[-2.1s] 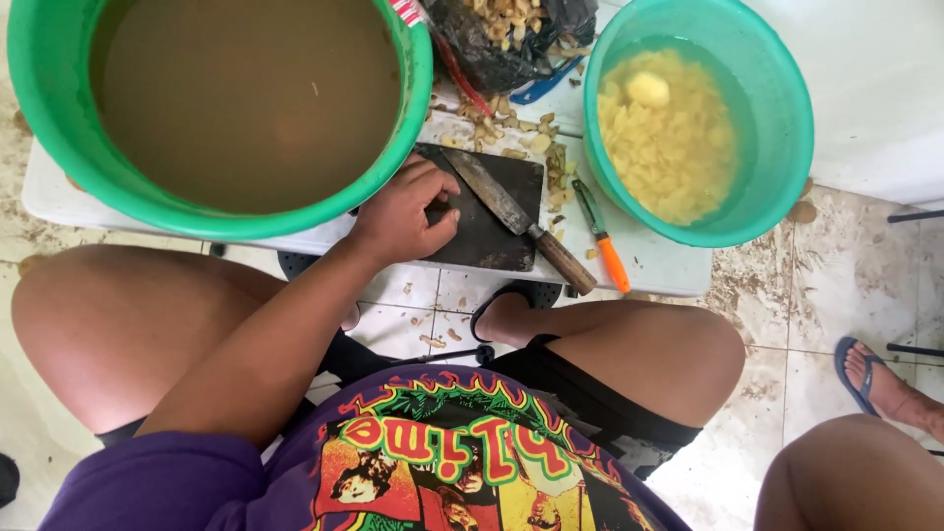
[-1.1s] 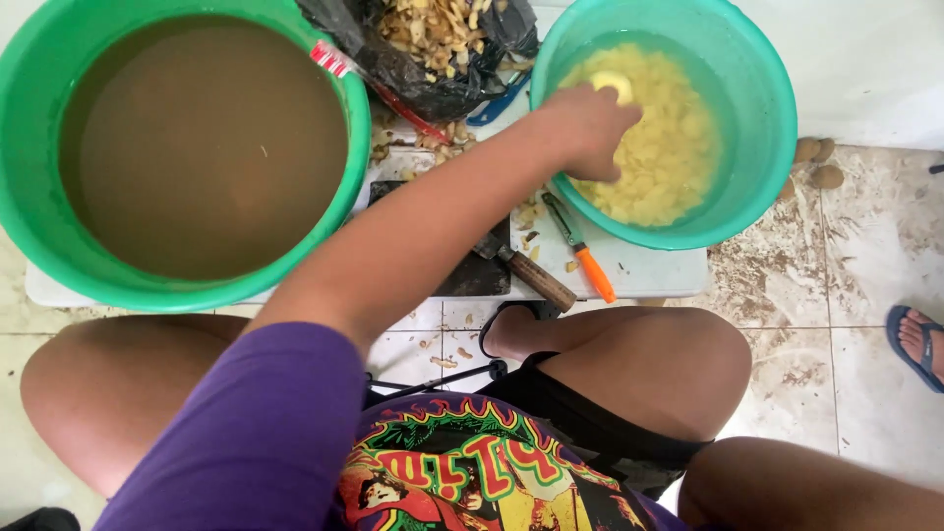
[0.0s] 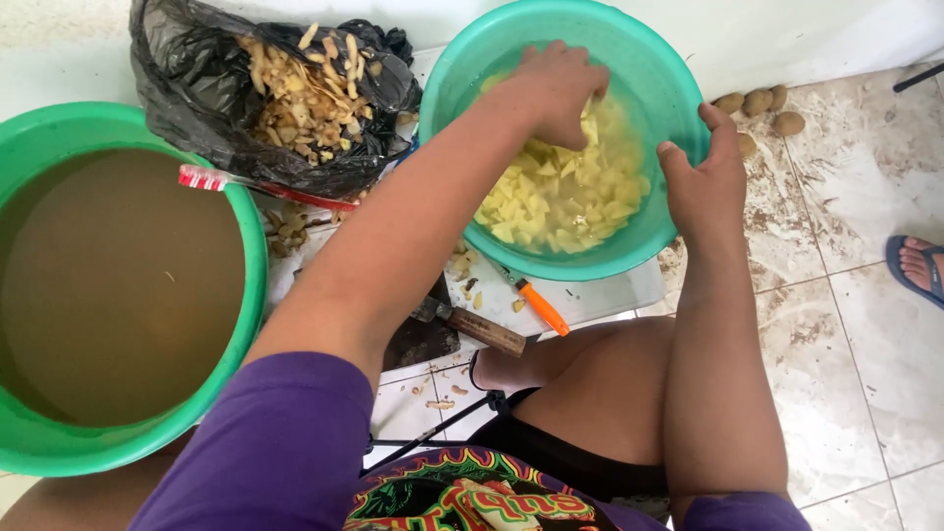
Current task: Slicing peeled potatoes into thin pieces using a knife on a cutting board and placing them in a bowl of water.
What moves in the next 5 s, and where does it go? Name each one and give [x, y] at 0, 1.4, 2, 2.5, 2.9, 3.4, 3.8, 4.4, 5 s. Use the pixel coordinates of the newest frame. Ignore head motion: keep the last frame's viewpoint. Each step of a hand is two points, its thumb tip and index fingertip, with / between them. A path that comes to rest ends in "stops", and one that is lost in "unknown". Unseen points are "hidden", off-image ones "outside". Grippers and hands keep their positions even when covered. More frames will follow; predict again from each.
peeled potato: [401, 142] [401, 142] [630, 174] [572, 174] [585, 183] stops
bunch of potato slices: [565, 174] [552, 175] [536, 138] [572, 159] [560, 160] [558, 168] [553, 153] [554, 175] [541, 141]
left hand: [573, 141]/[591, 95] [530, 154]/[556, 109] [601, 191]/[617, 156] [544, 188]/[560, 159] [528, 117]/[543, 109] [602, 187]/[607, 96] [587, 209]/[607, 182] [544, 120]/[561, 97] [609, 197]/[611, 193]
right hand: [670, 152]/[705, 108] [675, 154]/[704, 108] [672, 150]/[705, 105] [669, 142]/[704, 102] [669, 157]/[706, 111] [670, 152]/[695, 113] [675, 138]/[694, 108] [710, 129]/[701, 112] [720, 116]/[696, 109]

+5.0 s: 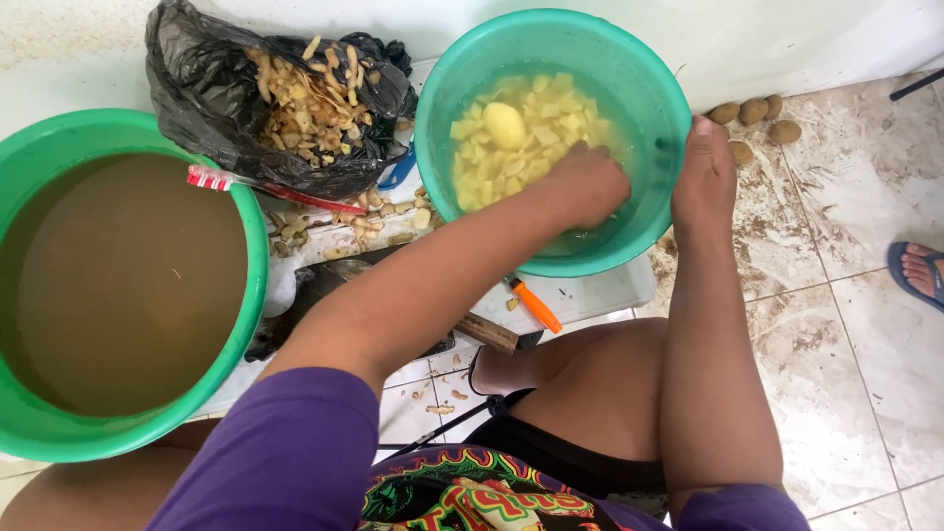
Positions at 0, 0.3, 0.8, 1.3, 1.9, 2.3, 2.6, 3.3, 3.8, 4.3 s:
peeled potato: [503, 125] [512, 133] [526, 146] [540, 159] [543, 208] stops
bunch of potato slices: [534, 145] [546, 171] [543, 165] [556, 167] [559, 168] [542, 163] [545, 155] [548, 183] [552, 179] [545, 163]
left hand: [606, 200]/[607, 196] [559, 170]/[569, 147] [521, 122]/[530, 122] [528, 181]/[536, 141] [572, 145]/[546, 73] [600, 211]/[617, 160] [578, 205]/[606, 189] [565, 134]/[581, 120] [548, 156]/[587, 121] [545, 229]/[576, 213]
right hand: [707, 119]/[686, 113] [708, 127]/[687, 123] [701, 129]/[685, 124] [697, 122]/[688, 117] [695, 117]/[694, 110] [699, 121]/[692, 113] [698, 123]/[695, 115] [697, 136]/[692, 126] [694, 137]/[692, 124] [694, 125]/[693, 118]

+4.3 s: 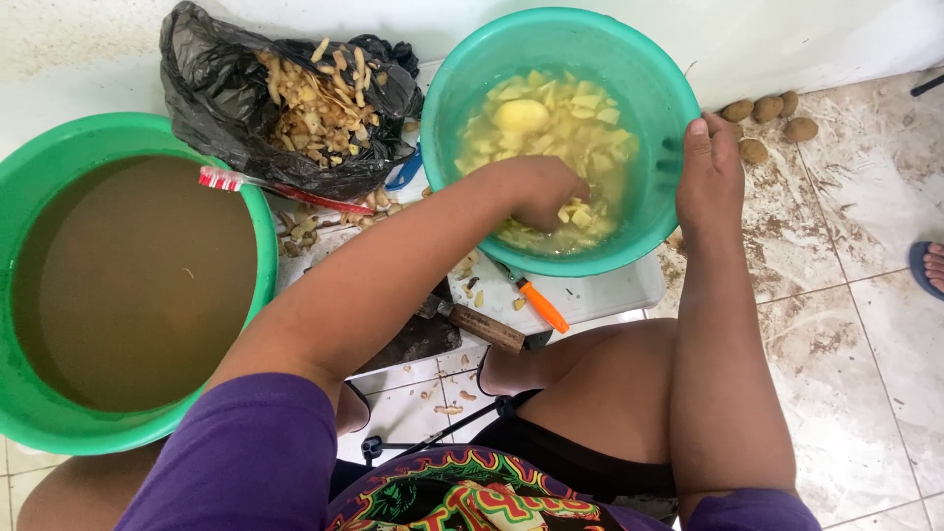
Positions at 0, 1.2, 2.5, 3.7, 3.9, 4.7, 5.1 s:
peeled potato: [521, 117] [554, 140] [584, 90] [379, 286] [384, 287] [379, 284] [376, 283]
wooden-handled knife: [450, 311] [450, 311] [450, 311] [429, 292] [423, 301] [392, 320] [386, 319]
teal plastic basin: [562, 142] [562, 141] [573, 132] [549, 111] stops
bunch of potato slices: [549, 155] [529, 154] stops
left hand: [551, 222]/[581, 205] [534, 167]/[544, 119] [563, 122]/[602, 65] [394, 306]/[378, 261] [398, 306]/[373, 277] [384, 304]/[368, 279] [381, 304]/[365, 280]
right hand: [699, 112]/[698, 106] [700, 126]/[696, 112] [703, 118]/[714, 106] [472, 319]/[472, 283] [454, 333]/[468, 298] [427, 362]/[448, 338] [424, 362]/[445, 339]

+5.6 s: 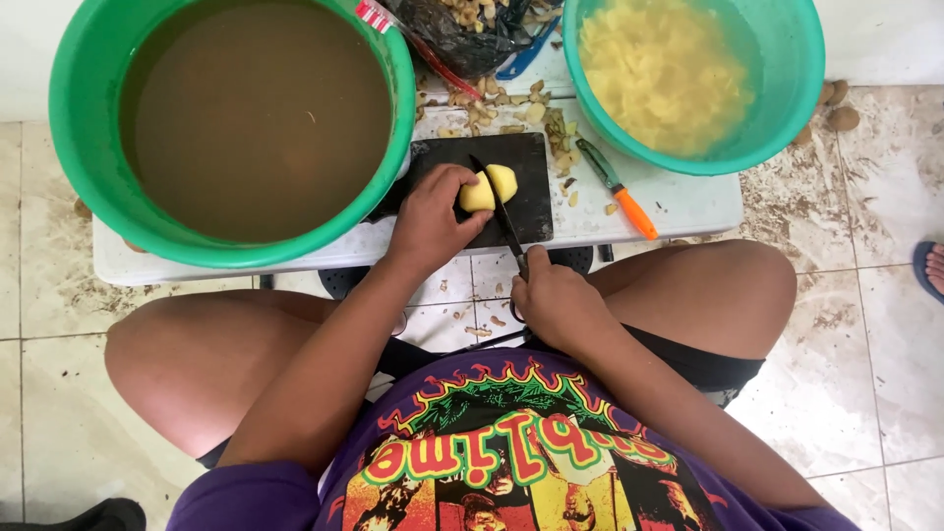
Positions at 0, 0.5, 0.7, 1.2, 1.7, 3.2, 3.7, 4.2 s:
peeled potato: [484, 189] [461, 192] [458, 194] [460, 196] [463, 197] [470, 200] stops
wooden-handled knife: [509, 233] [502, 223] [491, 228] [488, 235] [489, 244] [502, 215] [493, 220] [508, 214]
left hand: [481, 217]/[476, 185] [450, 212]/[448, 181] [448, 212]/[446, 186] [450, 214]/[449, 188] [450, 219]/[473, 178] [470, 222]/[458, 190] stops
right hand: [523, 278]/[537, 267] [517, 281]/[533, 263] [508, 283]/[523, 273] [505, 290]/[519, 280] [503, 290]/[519, 283] [512, 263]/[528, 241] [509, 269]/[520, 245] [519, 270]/[534, 246]

